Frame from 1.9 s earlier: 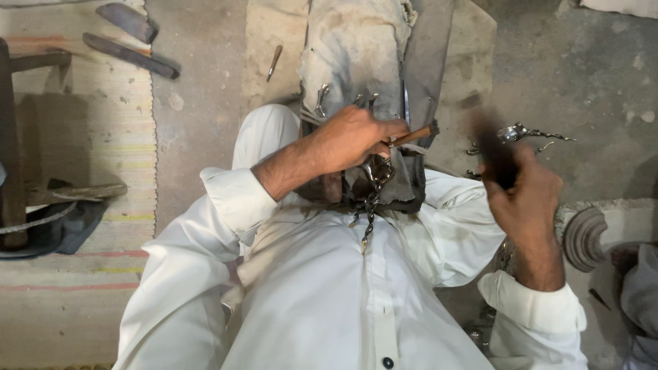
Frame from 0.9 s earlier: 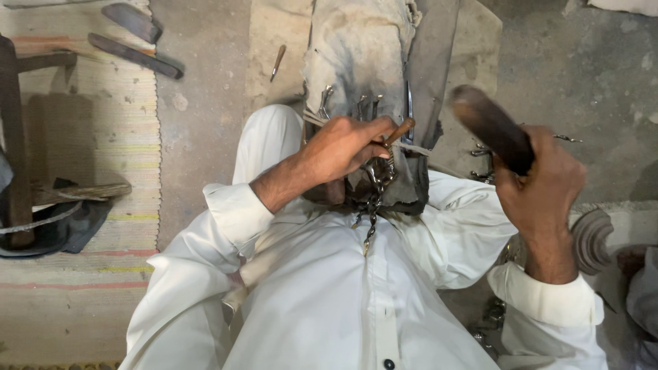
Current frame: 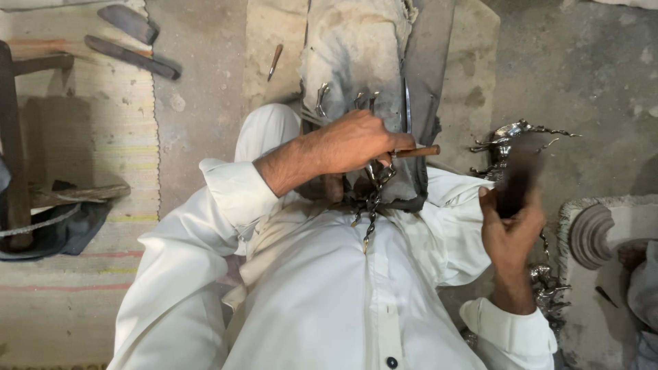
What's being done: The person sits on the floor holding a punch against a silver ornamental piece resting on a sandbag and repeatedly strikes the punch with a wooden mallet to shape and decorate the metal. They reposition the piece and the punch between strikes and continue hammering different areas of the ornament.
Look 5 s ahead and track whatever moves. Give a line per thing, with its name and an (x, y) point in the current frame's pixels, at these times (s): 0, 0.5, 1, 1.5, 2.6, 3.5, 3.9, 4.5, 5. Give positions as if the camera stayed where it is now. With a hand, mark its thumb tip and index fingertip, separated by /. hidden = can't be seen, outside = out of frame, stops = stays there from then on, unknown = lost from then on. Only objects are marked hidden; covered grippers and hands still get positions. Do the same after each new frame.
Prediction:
dark wooden mallet stick: (516, 183) (528, 152) (511, 146) (477, 147) (473, 182) hidden hidden hidden hidden
wooden-handled punch: (411, 152) (406, 146) (388, 149) (382, 143) (409, 157) (343, 126) (336, 132) stops
left hand: (390, 159)/(402, 145) (384, 155)/(397, 138) (366, 158)/(381, 143) (377, 157)/(369, 142) (383, 152)/(412, 148) (354, 149)/(343, 140) (349, 158)/(337, 149) (345, 161)/(335, 150) (347, 160)/(339, 143)
right hand: (488, 190)/(506, 188) (492, 170)/(516, 157) (492, 158)/(514, 142) (491, 159)/(492, 138) (477, 199)/(488, 179) (448, 264)/(446, 265) (432, 232)/(431, 234) (436, 244)/(435, 245) (429, 282)/(429, 280)

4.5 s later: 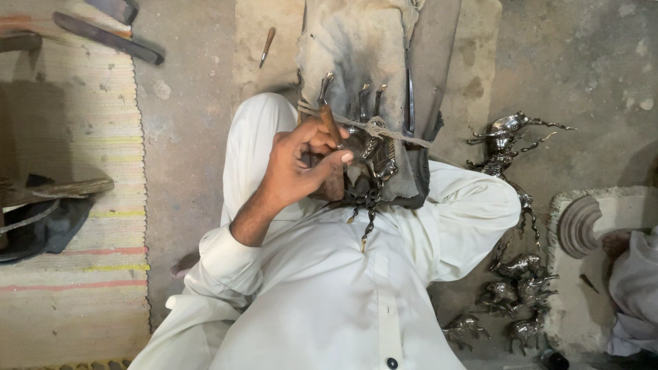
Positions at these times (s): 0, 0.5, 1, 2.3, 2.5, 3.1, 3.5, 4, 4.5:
wooden-handled punch: (333, 129) (334, 129) (328, 111) (365, 96) (337, 95) (346, 87) (358, 92) (360, 93) (303, 84)
knotted cloth strap: (373, 128) (373, 128) (373, 128) (392, 122) (383, 119) (379, 107) (384, 111) (388, 111) (377, 111)
left hand: (345, 156)/(334, 145) (347, 154)/(339, 137) (347, 134)/(339, 118) (374, 117)/(369, 81) (355, 119)/(340, 80) (367, 107)/(358, 52) (371, 113)/(369, 60) (372, 112)/(367, 62) (305, 99)/(307, 78)
right hand: (431, 236)/(429, 236) (423, 273)/(423, 270) (448, 169)/(449, 163) (429, 105)/(427, 102) (433, 106)/(431, 106) (400, 95)/(399, 98) (404, 87)/(403, 87) (414, 111)/(412, 100) (423, 119)/(423, 112)

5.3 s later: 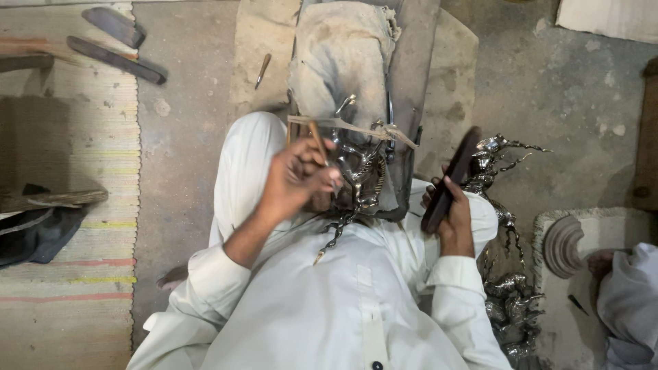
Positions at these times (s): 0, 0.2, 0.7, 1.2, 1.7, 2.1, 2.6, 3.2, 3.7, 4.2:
dark wooden mallet stick: (450, 181) (440, 200) (435, 189) (439, 192) (486, 139) (491, 147) (494, 179) (454, 215) (474, 216) (450, 219)
wooden-handled punch: (321, 147) (366, 196) (393, 201) (375, 117) (401, 128) (421, 137) (421, 156) (421, 176) (422, 167) (433, 122)
left hand: (334, 172)/(331, 147) (375, 219)/(368, 211) (396, 221)/(399, 190) (379, 148)/(377, 121) (394, 152)/(393, 128) (399, 161)/(416, 134) (395, 170)/(409, 153) (389, 174)/(406, 169) (396, 170)/(411, 165) (410, 148)/(422, 127)
right hand: (440, 166)/(435, 155) (424, 188)/(423, 179) (419, 188)/(419, 172) (426, 202)/(422, 187) (461, 167)/(475, 152) (493, 175)/(508, 149) (457, 206)/(470, 196) (435, 229)/(450, 225) (440, 219)/(457, 214) (427, 224)/(445, 217)

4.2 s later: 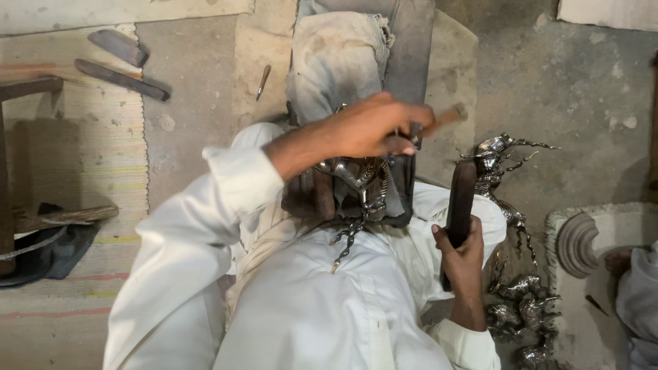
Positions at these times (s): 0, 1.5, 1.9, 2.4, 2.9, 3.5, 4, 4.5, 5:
dark wooden mallet stick: (458, 221) (465, 140) (492, 140) (503, 143) (499, 150) (480, 156) (503, 130) (501, 146) (505, 158)
wooden-handled punch: (434, 125) (372, 141) (387, 151) (406, 147) (414, 147) (385, 137) (383, 142) (376, 155) (377, 160)
left hand: (412, 152)/(423, 131) (381, 159)/(369, 143) (383, 165)/(378, 156) (382, 166)/(396, 143) (389, 161)/(398, 144) (387, 157)/(379, 137) (385, 160)/(373, 142) (385, 166)/(376, 156) (383, 167)/(369, 162)
right hand: (434, 227)/(452, 219) (453, 156)/(465, 131) (499, 148)/(495, 125) (511, 159)/(511, 135) (516, 167)/(518, 144) (487, 182)/(494, 155) (523, 144)/(517, 119) (502, 143)/(495, 131) (513, 155)/(506, 142)

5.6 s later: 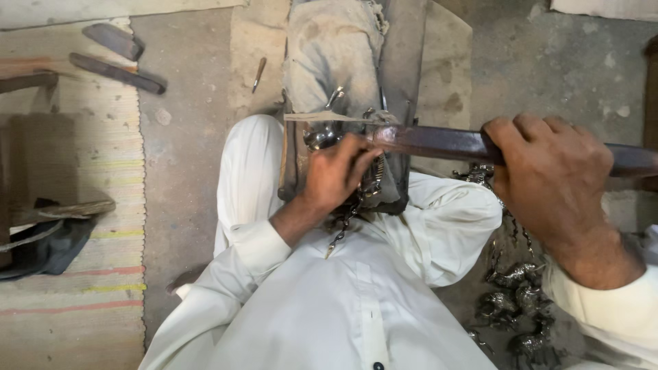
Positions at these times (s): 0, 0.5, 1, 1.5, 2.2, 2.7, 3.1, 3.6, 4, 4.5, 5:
dark wooden mallet stick: (499, 148) (488, 154) (491, 153) (510, 154) (523, 137) (498, 150) (504, 146) (497, 153) (488, 175) (423, 177) (416, 179)
wooden-handled punch: (370, 145) (364, 144) (353, 129) (393, 149) (412, 140) (392, 133) (396, 140) (373, 157) (375, 176) (361, 200) (392, 190)
left hand: (375, 150)/(363, 142) (375, 155)/(363, 144) (370, 150)/(359, 132) (377, 160)/(391, 142) (391, 155)/(405, 134) (383, 155)/(385, 128) (364, 159)/(383, 136) (370, 169)/(365, 156) (363, 176)/(359, 167) (367, 209)/(355, 201) (406, 203)/(394, 194)
right hand: (509, 152)/(504, 135) (489, 163)/(490, 137) (496, 169)/(494, 135) (510, 164)/(512, 143) (496, 173)/(515, 158) (480, 163)/(506, 158) (513, 162)/(512, 135) (494, 149)/(486, 130) (487, 160)/(481, 143) (400, 205)/(404, 190) (390, 187)/(394, 185)

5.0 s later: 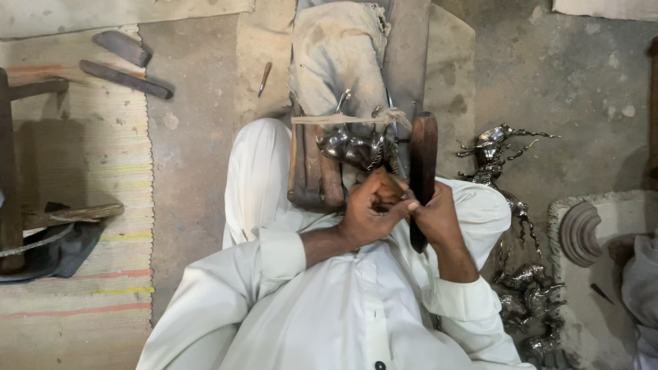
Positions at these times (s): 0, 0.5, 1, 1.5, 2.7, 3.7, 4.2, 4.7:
dark wooden mallet stick: (422, 180) (432, 183) (464, 159) (509, 157) (507, 151) (558, 122) (479, 154) (498, 159)
wooden-handled punch: (398, 191) (349, 127) (394, 137) (420, 149) (403, 141) (392, 142) (393, 136) (413, 151)
left hand: (413, 204)/(400, 195) (364, 155)/(357, 128) (391, 155)/(385, 134) (396, 158)/(412, 142) (394, 158)/(394, 136) (389, 160)/(385, 141) (390, 156)/(388, 131) (387, 160)/(406, 145)
right hand: (396, 188)/(399, 186) (408, 196)/(414, 182) (453, 178)/(472, 160) (513, 176)/(523, 152) (513, 164)/(516, 137) (516, 141)/(551, 132) (475, 177)/(493, 163) (512, 180)/(515, 156)

